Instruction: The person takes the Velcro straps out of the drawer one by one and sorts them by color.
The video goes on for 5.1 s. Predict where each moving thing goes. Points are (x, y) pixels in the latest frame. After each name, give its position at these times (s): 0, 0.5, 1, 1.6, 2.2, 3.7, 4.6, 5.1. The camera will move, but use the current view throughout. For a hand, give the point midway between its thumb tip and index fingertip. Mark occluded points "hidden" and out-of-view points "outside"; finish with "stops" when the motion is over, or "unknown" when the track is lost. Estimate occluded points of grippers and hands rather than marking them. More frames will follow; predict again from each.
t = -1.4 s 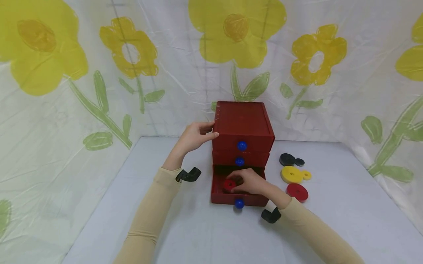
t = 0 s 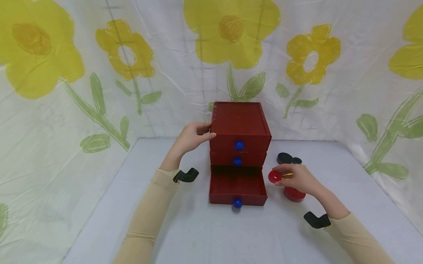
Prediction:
small red Velcro roll: (275, 177) (292, 178) (307, 183) (312, 190) stops
right hand: (272, 177) (290, 179) (304, 184) (308, 192) (307, 193) (258, 194) (237, 211) (234, 204)

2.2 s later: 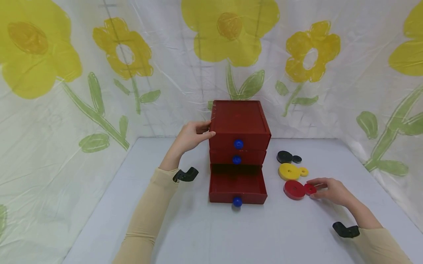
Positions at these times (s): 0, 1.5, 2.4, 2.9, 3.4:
red drawer with blue knob: (238, 190) (238, 190) (238, 190) (235, 185) (235, 179)
right hand: (307, 191) (258, 192) (237, 210) (234, 202) (233, 194)

